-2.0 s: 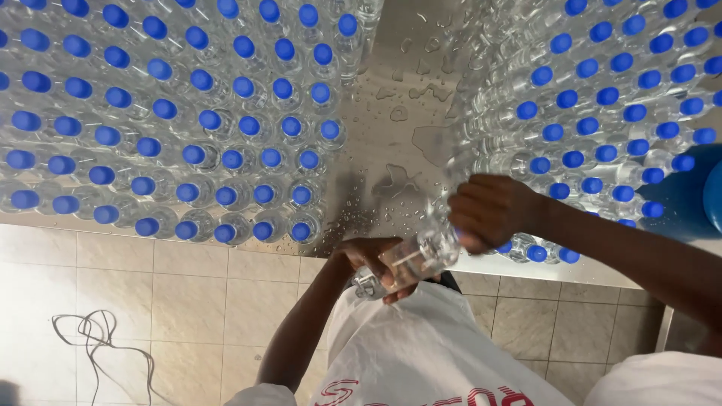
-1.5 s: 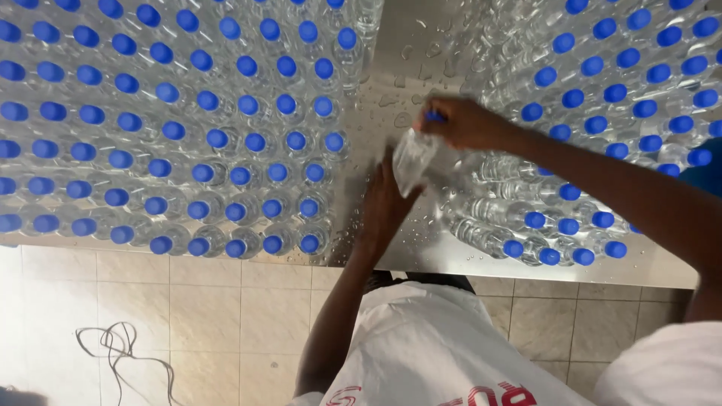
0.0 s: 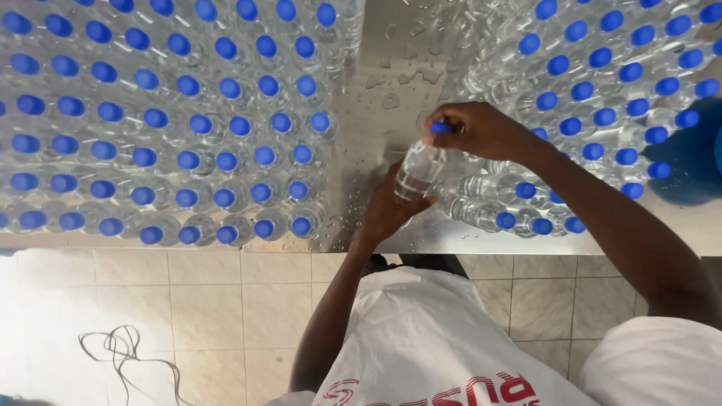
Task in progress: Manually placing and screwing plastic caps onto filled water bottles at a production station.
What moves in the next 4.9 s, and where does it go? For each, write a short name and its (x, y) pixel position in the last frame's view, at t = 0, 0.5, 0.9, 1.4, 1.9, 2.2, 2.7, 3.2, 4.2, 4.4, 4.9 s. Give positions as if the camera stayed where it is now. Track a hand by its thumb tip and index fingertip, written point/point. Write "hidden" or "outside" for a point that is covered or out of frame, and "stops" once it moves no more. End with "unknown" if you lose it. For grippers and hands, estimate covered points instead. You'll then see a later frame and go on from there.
clear water bottle with blue cap: (420, 171) (377, 186) (400, 199) (406, 247) (410, 186) (377, 125) (342, 71) stops
clear water bottle with blue cap: (503, 70) (503, 70) (503, 70) (503, 70) (503, 70) (503, 70) (503, 70) (481, 104) (382, 193) (391, 201) (399, 240)
left hand: (441, 201)/(413, 159) (396, 196)/(372, 180) (412, 223)/(404, 191) (387, 270)/(423, 258) (406, 211)/(403, 165) (403, 164)/(359, 127) (410, 191)/(380, 156) (422, 186)/(400, 151) (404, 211)/(390, 188) (407, 228)/(400, 197) (391, 266)/(421, 245)
right hand: (429, 142)/(428, 128) (416, 144)/(408, 135) (423, 159)/(418, 152) (449, 245)/(450, 205) (433, 147)/(457, 167) (369, 103)/(380, 88) (357, 83)/(351, 39) (484, 82)/(498, 64) (407, 146)/(384, 138) (418, 159)/(401, 151) (444, 225)/(434, 192)

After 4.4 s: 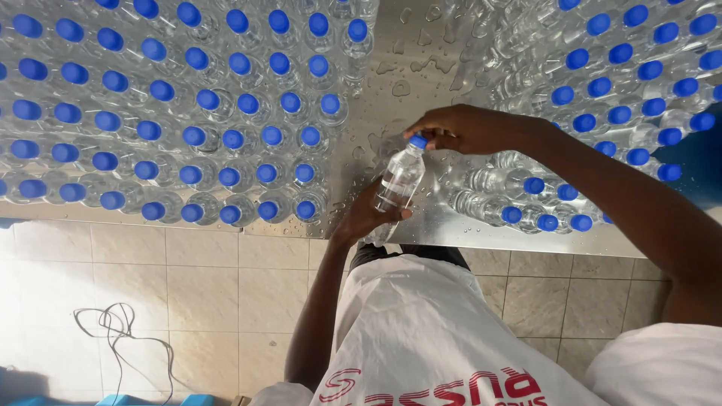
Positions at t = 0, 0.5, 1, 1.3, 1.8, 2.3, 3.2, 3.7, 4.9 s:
clear water bottle with blue cap: (398, 187) (403, 226) (410, 191) (398, 145) (355, 89) stops
clear water bottle with blue cap: hidden hidden hidden hidden (519, 142) (517, 143) (381, 180) (411, 194) (423, 168)
left hand: (412, 216)/(406, 184) (395, 252)/(426, 233) (403, 217)/(404, 173) (418, 167)/(375, 126) (411, 190)/(382, 153) (424, 195)/(407, 159) (407, 197)/(377, 177) (417, 224)/(408, 189) (419, 192)/(406, 150)
right hand: (427, 146)/(410, 137) (450, 214)/(442, 180) (461, 174)/(469, 175) (403, 118)/(410, 106) (353, 93)/(351, 55) (524, 139)/(539, 122) (441, 155)/(435, 141) (438, 167)/(424, 152) (446, 129)/(446, 146)

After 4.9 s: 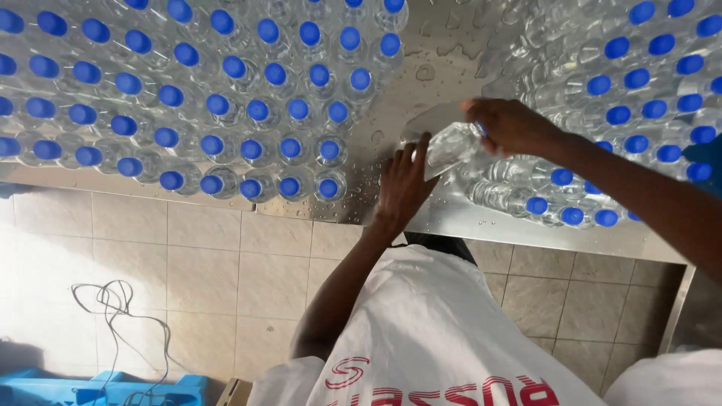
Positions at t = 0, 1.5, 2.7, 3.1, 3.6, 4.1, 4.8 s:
clear water bottle with blue cap: (444, 151) (386, 95) stops
clear water bottle with blue cap: hidden (456, 166) (469, 213) (448, 195) (377, 156) (364, 126) (364, 126)
left hand: (436, 177)/(428, 133) (469, 196)/(454, 159) (455, 243)/(477, 214) (456, 236)/(433, 183) (395, 160)/(356, 150) (372, 150)/(373, 141) (491, 179)/(463, 129)
right hand: (470, 112)/(468, 130) (507, 118)/(513, 99) (495, 176)/(498, 148) (475, 147)/(503, 167) (380, 149)/(376, 129) (506, 80)/(517, 65) (530, 112)/(538, 95)

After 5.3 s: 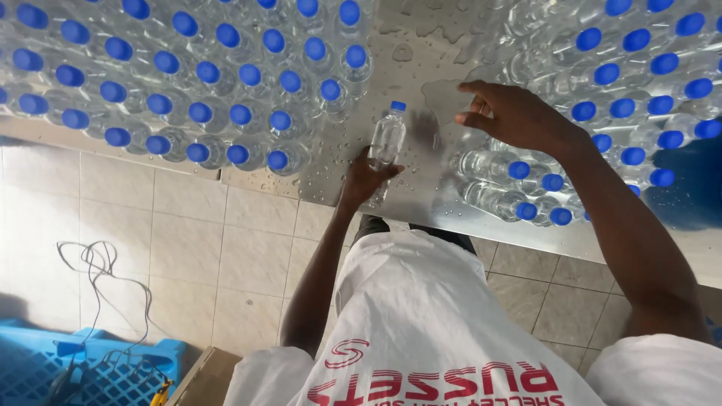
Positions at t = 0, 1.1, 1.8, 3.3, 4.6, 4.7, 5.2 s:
clear water bottle with blue cap: (386, 149) (385, 227) (332, 167) (322, 137) stops
clear water bottle with blue cap: hidden hidden hidden (392, 147) (385, 184) (366, 177) (320, 171)
left hand: (403, 169)/(380, 144) (370, 251)/(393, 249) (361, 169)/(320, 156) (407, 165)/(395, 156) (387, 201)/(388, 162) (382, 193)/(361, 160) (326, 185)/(321, 177)
right hand: (462, 120)/(459, 91) (439, 231)/(444, 190) (334, 163)/(335, 144) (439, 107)/(433, 91) (427, 147)/(449, 169) (390, 163)/(389, 147) (347, 164)/(340, 138)

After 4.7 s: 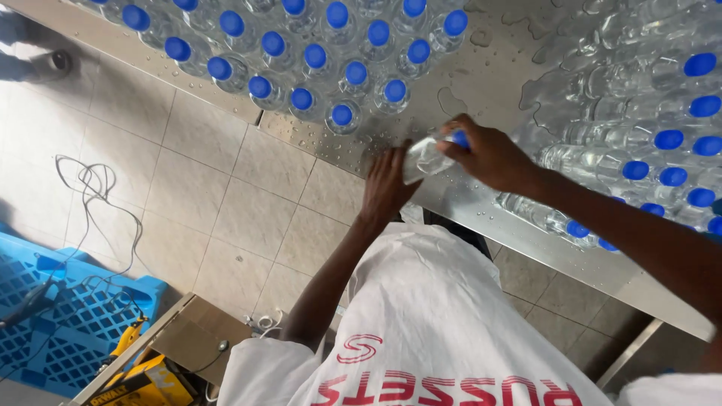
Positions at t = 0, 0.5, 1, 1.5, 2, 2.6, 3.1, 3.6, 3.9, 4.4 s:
clear water bottle with blue cap: (429, 158) (371, 142) stops
clear water bottle with blue cap: hidden hidden hidden (550, 94) (480, 137) (501, 162) (499, 156) (466, 188) (485, 155) (523, 141)
left hand: (419, 180)/(409, 140) (364, 159)/(360, 150) (401, 160)/(413, 154) (545, 151)/(520, 71) (499, 153)/(489, 127) (495, 190)/(510, 165) (497, 193)/(497, 143) (461, 216)/(490, 192) (470, 182)/(492, 126) (513, 170)/(542, 138)
right hand: (446, 149)/(446, 133) (405, 140)/(405, 111) unknown

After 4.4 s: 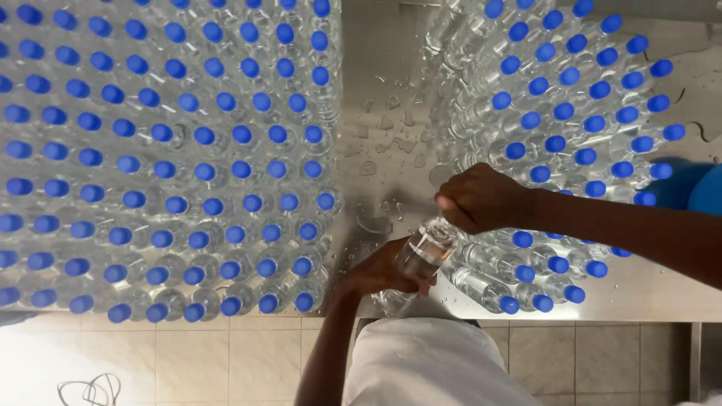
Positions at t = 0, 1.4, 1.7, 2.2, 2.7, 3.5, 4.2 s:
clear water bottle with blue cap: hidden (479, 117) (485, 116) (424, 228) (398, 253) (415, 259) (416, 284)
left hand: (423, 288)/(435, 250) (415, 247)/(392, 219) (434, 250)/(417, 217) (446, 259)/(410, 205) (422, 263)/(396, 236) (426, 288)/(414, 243) (423, 313)/(429, 275)

